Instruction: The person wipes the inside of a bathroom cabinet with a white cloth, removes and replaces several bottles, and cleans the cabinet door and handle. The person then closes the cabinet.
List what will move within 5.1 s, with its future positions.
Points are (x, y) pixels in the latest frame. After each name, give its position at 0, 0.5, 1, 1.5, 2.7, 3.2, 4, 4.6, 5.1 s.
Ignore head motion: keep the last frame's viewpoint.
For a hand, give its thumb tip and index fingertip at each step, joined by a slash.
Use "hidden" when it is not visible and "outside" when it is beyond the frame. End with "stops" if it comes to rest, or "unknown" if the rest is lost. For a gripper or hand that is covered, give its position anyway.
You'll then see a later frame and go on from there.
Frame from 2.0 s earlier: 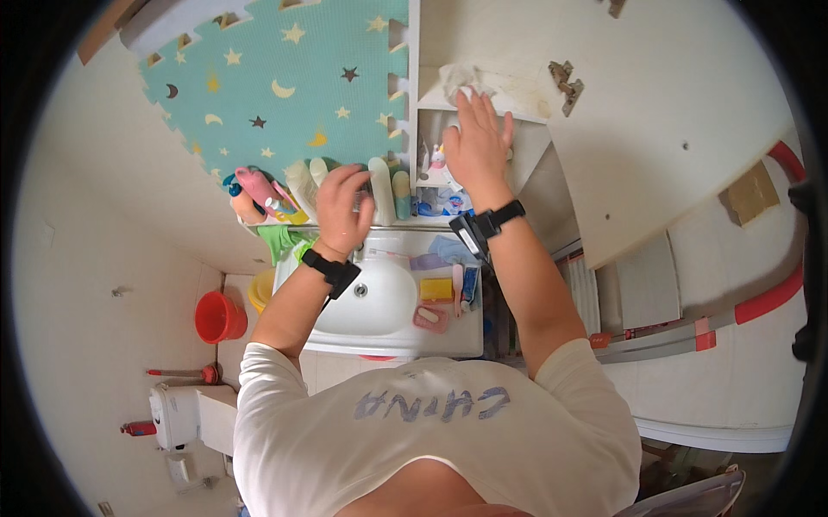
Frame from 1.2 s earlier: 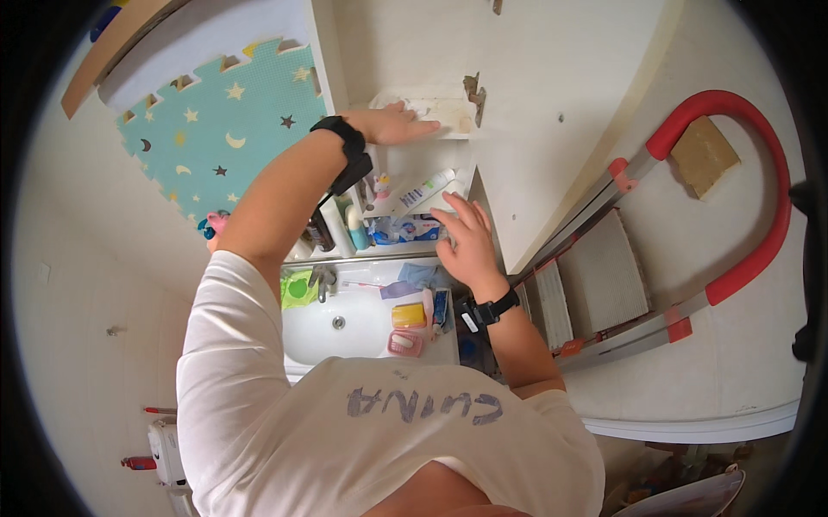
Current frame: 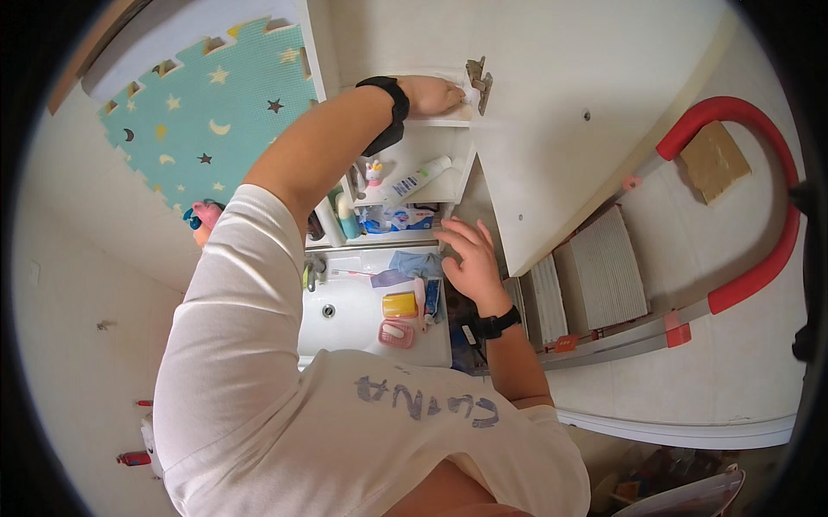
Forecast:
left hand: (464, 98)/(459, 98) (459, 108)/(465, 105) (462, 105)/(464, 101) (461, 116)/(466, 113) (451, 122)/(450, 119) (466, 118)/(467, 115) (440, 77)/(440, 75) (449, 89)/(452, 85) (453, 84)/(453, 84)
right hand: (451, 256)/(439, 235) (432, 262)/(421, 244) (455, 270)/(445, 251) (445, 269)/(434, 253) (508, 233)/(539, 194) (520, 233)/(543, 201) (521, 230)/(541, 200) (514, 232)/(541, 199) (518, 233)/(532, 202)

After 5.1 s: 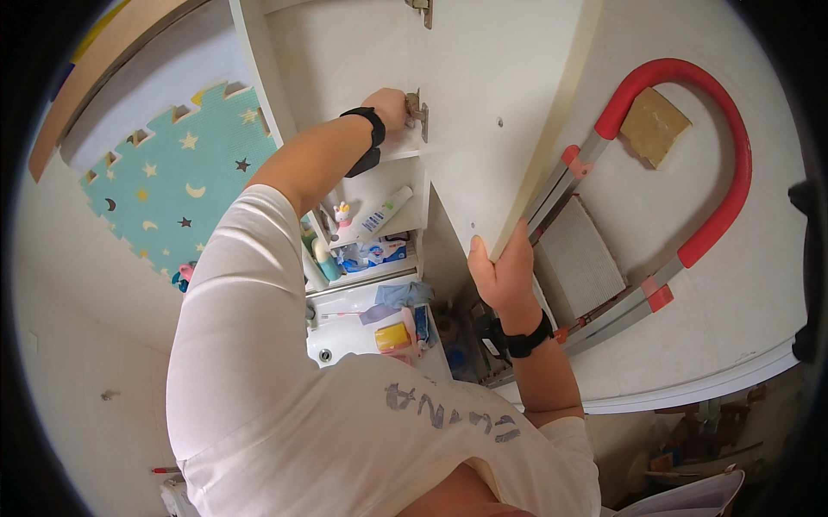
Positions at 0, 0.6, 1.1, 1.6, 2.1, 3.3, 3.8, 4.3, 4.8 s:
white cloth: (409, 121) (411, 139) (401, 118) (413, 128) (414, 139) (403, 137) (412, 134) (407, 125) (411, 137)
left hand: (400, 118)/(400, 117) (407, 143)/(413, 139) (391, 124)/(402, 124) (400, 129)/(408, 126) (403, 140)/(413, 138) (390, 146)/(398, 144) (400, 141)/(411, 138) (397, 119)/(401, 116) (403, 137)/(413, 135)

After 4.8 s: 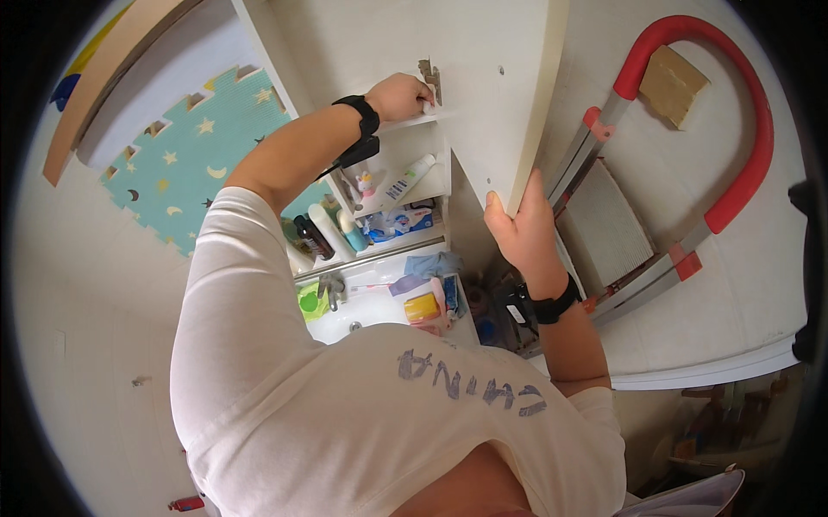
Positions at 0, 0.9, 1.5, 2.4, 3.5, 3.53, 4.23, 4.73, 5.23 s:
white cloth: (428, 105) (419, 105) (391, 93) (420, 88) (421, 103) (421, 102) (426, 96) (427, 107) (423, 92)
left hand: (420, 105)/(430, 103) (392, 122)/(397, 121) (372, 101)/(376, 101) (412, 87)/(414, 87) (396, 115)/(405, 114) (397, 115)/(406, 114) (413, 100)/(424, 101) (412, 114)/(429, 112) (417, 97)/(419, 96)

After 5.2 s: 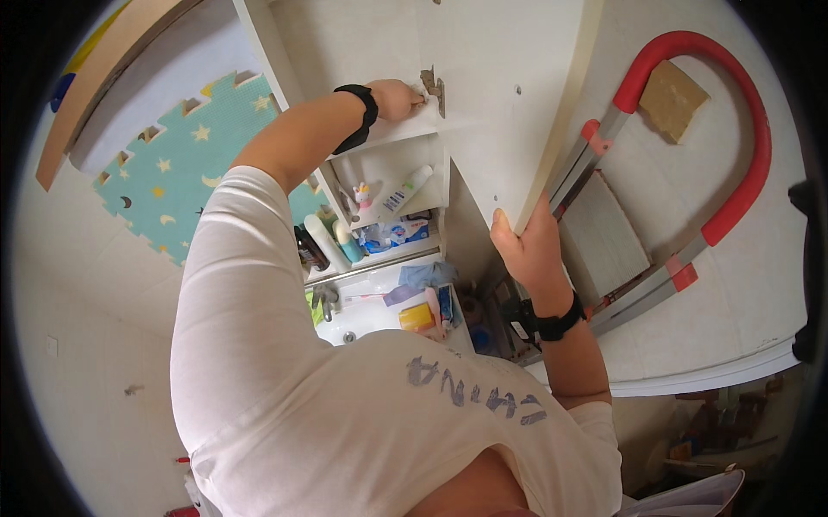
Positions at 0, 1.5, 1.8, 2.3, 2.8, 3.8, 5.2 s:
left hand: (416, 107)/(417, 106) (392, 107)/(396, 106) (411, 102)/(412, 101) (411, 98)/(413, 95) (363, 107)/(359, 108) (425, 127)/(425, 123) (432, 128)/(429, 122)

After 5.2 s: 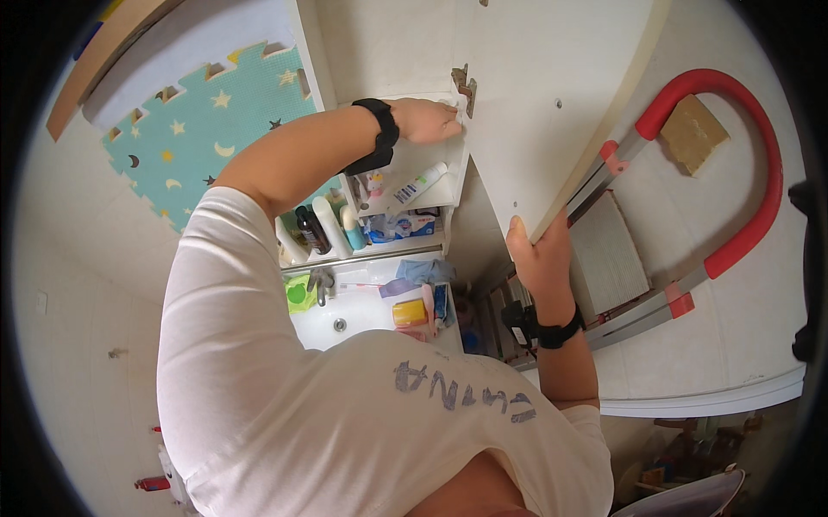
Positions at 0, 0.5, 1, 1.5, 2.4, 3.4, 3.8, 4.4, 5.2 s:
white cloth: (454, 107) (451, 106) (449, 100) (393, 95) (381, 102) (353, 120) (364, 116) (352, 125) (387, 110)
left hand: (455, 127)/(451, 120) (440, 102)/(441, 95) (450, 108)/(447, 98) (415, 121)/(402, 110) (341, 107)/(323, 108) (336, 102)/(317, 99) stops
right hand: (514, 222)/(530, 191) (511, 219)/(527, 190) (513, 223)/(528, 193) (514, 216)/(531, 186) (396, 109)/(395, 99) (355, 127)/(347, 128) (379, 118)/(368, 117) (349, 137)/(351, 133) (395, 128)/(385, 119)

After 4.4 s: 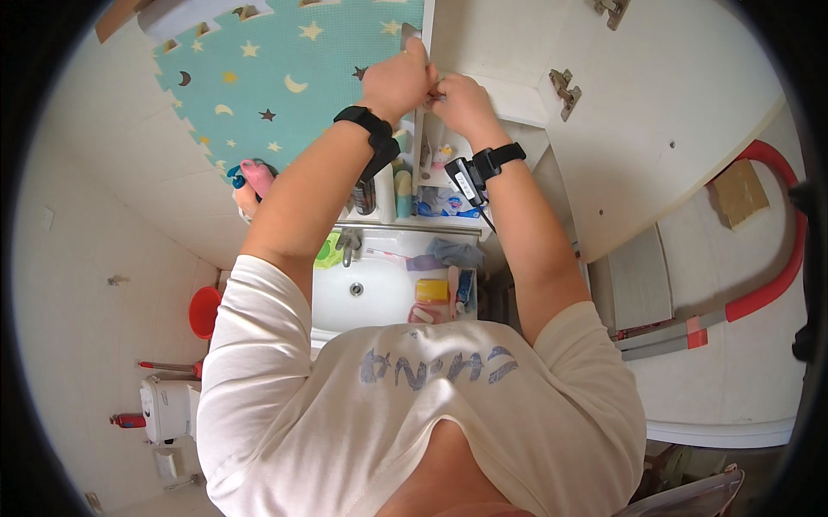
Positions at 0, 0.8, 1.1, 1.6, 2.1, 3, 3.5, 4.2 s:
white cloth: (436, 93) (476, 89) (435, 96) (508, 85) (513, 80) (462, 90) (527, 90) (529, 83)
right hand: (431, 104)/(432, 100) (480, 107)/(471, 96) (432, 113)/(432, 104) (478, 91)/(506, 95) (492, 90)/(511, 93) (445, 108)/(469, 94) (483, 92)/(521, 100) (492, 84)/(513, 91)

